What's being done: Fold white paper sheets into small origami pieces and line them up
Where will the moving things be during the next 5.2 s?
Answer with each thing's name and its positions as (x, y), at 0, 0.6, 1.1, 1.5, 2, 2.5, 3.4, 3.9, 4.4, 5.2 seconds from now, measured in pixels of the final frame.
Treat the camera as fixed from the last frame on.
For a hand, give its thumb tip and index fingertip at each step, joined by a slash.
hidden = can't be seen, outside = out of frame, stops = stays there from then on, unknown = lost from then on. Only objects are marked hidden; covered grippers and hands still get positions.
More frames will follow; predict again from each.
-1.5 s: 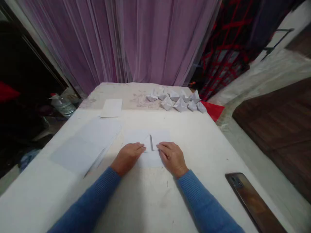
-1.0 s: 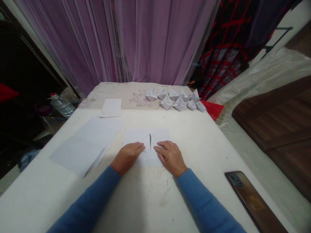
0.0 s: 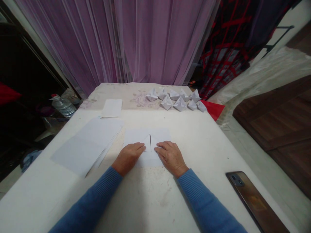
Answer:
left hand: (139, 150)/(145, 148) (142, 152)/(145, 149) (148, 158)/(153, 148) (150, 158)/(153, 148) (150, 159)/(154, 149) (152, 162)/(154, 150) (152, 161)/(154, 149) stops
right hand: (157, 151)/(154, 150) (158, 152)/(154, 150) (159, 153)/(153, 150) (163, 155)/(159, 150) (166, 153)/(160, 147) (157, 149)/(152, 141) (160, 155)/(155, 144) (169, 162)/(164, 149) (160, 149)/(154, 140) (149, 143)/(147, 135)

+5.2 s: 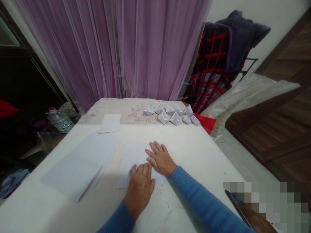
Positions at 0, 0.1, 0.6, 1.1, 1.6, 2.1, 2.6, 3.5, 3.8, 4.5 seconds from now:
left hand: (152, 177)/(154, 164) (152, 177)/(153, 164) (152, 179)/(152, 168) (147, 173)/(147, 160) (136, 185)/(137, 170) (142, 173)/(142, 165) (139, 179)/(138, 168) (150, 183)/(153, 170) stops
right hand: (148, 159)/(145, 151) (149, 160)/(145, 152) (150, 167)/(144, 157) (149, 168)/(144, 157) (149, 168)/(144, 157) (149, 168)/(143, 156) (148, 168)/(143, 156) (152, 162)/(144, 156) (152, 161)/(145, 154) (149, 160)/(143, 155)

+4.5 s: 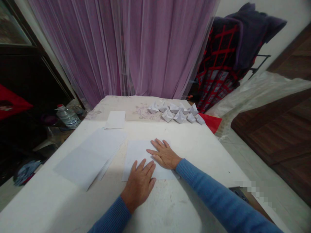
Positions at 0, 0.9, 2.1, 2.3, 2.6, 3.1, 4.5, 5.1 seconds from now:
folded white origami paper: (150, 158) (152, 161) (155, 158) (154, 154) stops
left hand: (155, 178)/(156, 165) (149, 174)/(150, 162) (141, 163)/(144, 163) (145, 157)/(143, 159) (147, 156)/(146, 156) (153, 158)/(156, 157) (163, 172)/(164, 158) (150, 170)/(149, 155)
right hand: (153, 157)/(147, 151) (164, 168)/(160, 156) (168, 170)/(163, 161) (166, 160)/(162, 157) (167, 156)/(164, 157) (167, 155)/(166, 158) (168, 151)/(172, 155) (173, 150)/(172, 148)

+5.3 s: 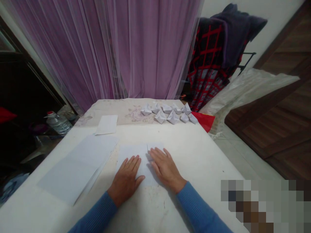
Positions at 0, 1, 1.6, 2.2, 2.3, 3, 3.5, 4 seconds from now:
folded white origami paper: (147, 158) (147, 156) (149, 155) (150, 155) (148, 152) (151, 157) (141, 169) (152, 169)
left hand: (143, 176)/(141, 160) (129, 166)/(130, 164) (136, 160)/(133, 156) (136, 156)/(135, 154) (136, 155)/(135, 152) (136, 159)/(136, 155) (128, 160)/(128, 152) (142, 179)/(143, 165)
right hand: (153, 163)/(149, 153) (164, 167)/(163, 156) (165, 166)/(164, 157) (167, 164)/(170, 151) (168, 162)/(173, 149) (171, 160)/(167, 157) (140, 170)/(139, 163) (170, 168)/(167, 163)

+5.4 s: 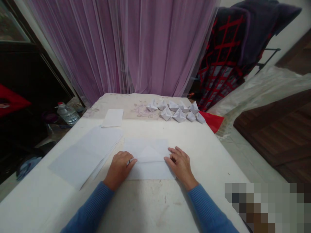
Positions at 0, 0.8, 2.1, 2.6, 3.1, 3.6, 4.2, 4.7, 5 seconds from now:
left hand: (136, 160)/(133, 163) (136, 159)/(130, 163) (134, 158)/(136, 152) (140, 163)/(152, 160) (140, 162)/(152, 160) (120, 164)/(135, 161) (120, 164)/(134, 161) (120, 162)/(125, 162) (136, 163)/(134, 156)
right hand: (166, 157)/(169, 162) (167, 158)/(170, 162) (168, 158)/(168, 152) (168, 157)/(166, 151) (160, 166)/(154, 161) (165, 168)/(160, 163) (167, 171)/(161, 160) (171, 170)/(164, 160) (170, 170)/(165, 160)

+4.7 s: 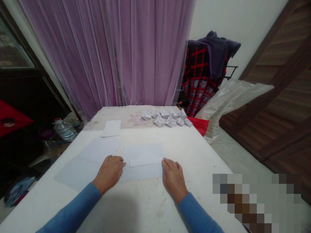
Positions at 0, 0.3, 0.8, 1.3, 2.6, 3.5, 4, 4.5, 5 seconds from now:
folded white origami paper: (145, 159) (146, 157) (148, 155) (146, 156) (146, 157) (149, 155) stops
left hand: (121, 167)/(125, 166) (136, 167)/(134, 161) (134, 164)/(134, 165) (133, 165)/(134, 164) (133, 163)/(136, 158) (143, 165)/(143, 166) (140, 165)/(143, 156) stops
right hand: (167, 170)/(161, 161) (167, 169)/(161, 162) (164, 168)/(162, 156) (156, 163)/(155, 150) (158, 156)/(151, 156) (149, 167)/(147, 167) (149, 171)/(143, 167) stops

